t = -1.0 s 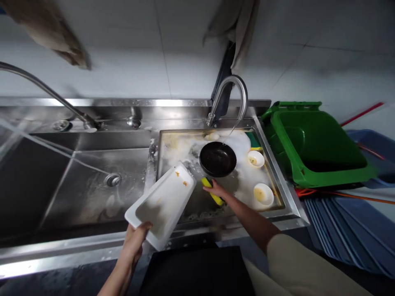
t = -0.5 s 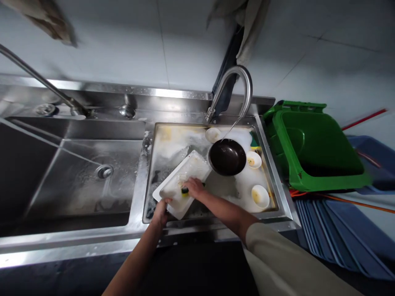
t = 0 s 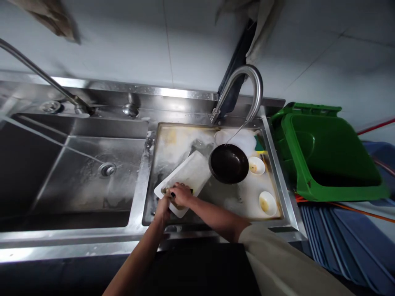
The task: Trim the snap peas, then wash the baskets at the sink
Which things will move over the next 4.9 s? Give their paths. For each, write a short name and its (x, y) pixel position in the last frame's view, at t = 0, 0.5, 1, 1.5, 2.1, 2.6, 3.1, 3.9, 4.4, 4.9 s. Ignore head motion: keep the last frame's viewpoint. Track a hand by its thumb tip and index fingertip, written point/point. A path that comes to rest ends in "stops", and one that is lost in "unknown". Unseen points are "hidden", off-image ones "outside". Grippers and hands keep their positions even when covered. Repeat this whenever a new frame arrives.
white rectangular plastic tray: (184, 183) (175, 193) (144, 227) (140, 235) (151, 224) (158, 221) (166, 206) (171, 205) (180, 200) (174, 184)
yellow and green scrub sponge: (175, 196) (169, 194) (169, 179) (160, 176) (112, 239) (142, 250) (157, 227) (174, 201) (188, 211) (181, 201)
left hand: (174, 192)/(174, 190) (160, 204)/(156, 195) (127, 245)/(124, 239) (122, 254)/(119, 244) (90, 252)/(120, 234) (130, 240)/(133, 237) (151, 233)/(151, 222) (151, 226)/(153, 216) (177, 233)/(176, 234) (175, 189)/(173, 202)
right hand: (175, 196)/(171, 193) (173, 198)/(170, 188) (171, 183)/(168, 178) (161, 181)/(157, 174) (120, 246)/(106, 239) (133, 252)/(125, 250) unknown

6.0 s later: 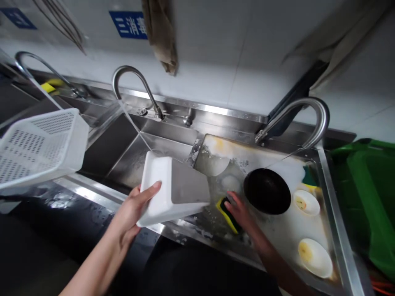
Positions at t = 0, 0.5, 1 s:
white rectangular plastic tray: hidden (138, 170) (134, 152)
yellow and green scrub sponge: (229, 214) (203, 198) (171, 180)

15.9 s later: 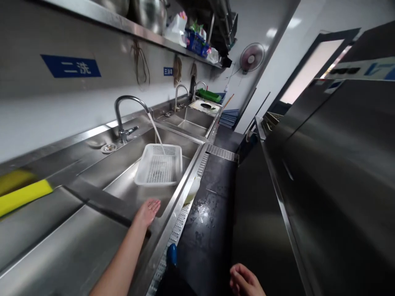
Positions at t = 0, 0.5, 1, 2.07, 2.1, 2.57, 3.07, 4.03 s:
white perforated plastic basket: (160, 165) (159, 159) (158, 153) (162, 152) (161, 152) (157, 144) (138, 154) (140, 170)
flat yellow sponge: (23, 197) (23, 197) (23, 197) (23, 197) (23, 197) (23, 197) (23, 197) (33, 193)
chrome gooseneck faucet: (128, 98) (128, 98) (128, 98) (128, 98) (128, 98) (122, 99) stops

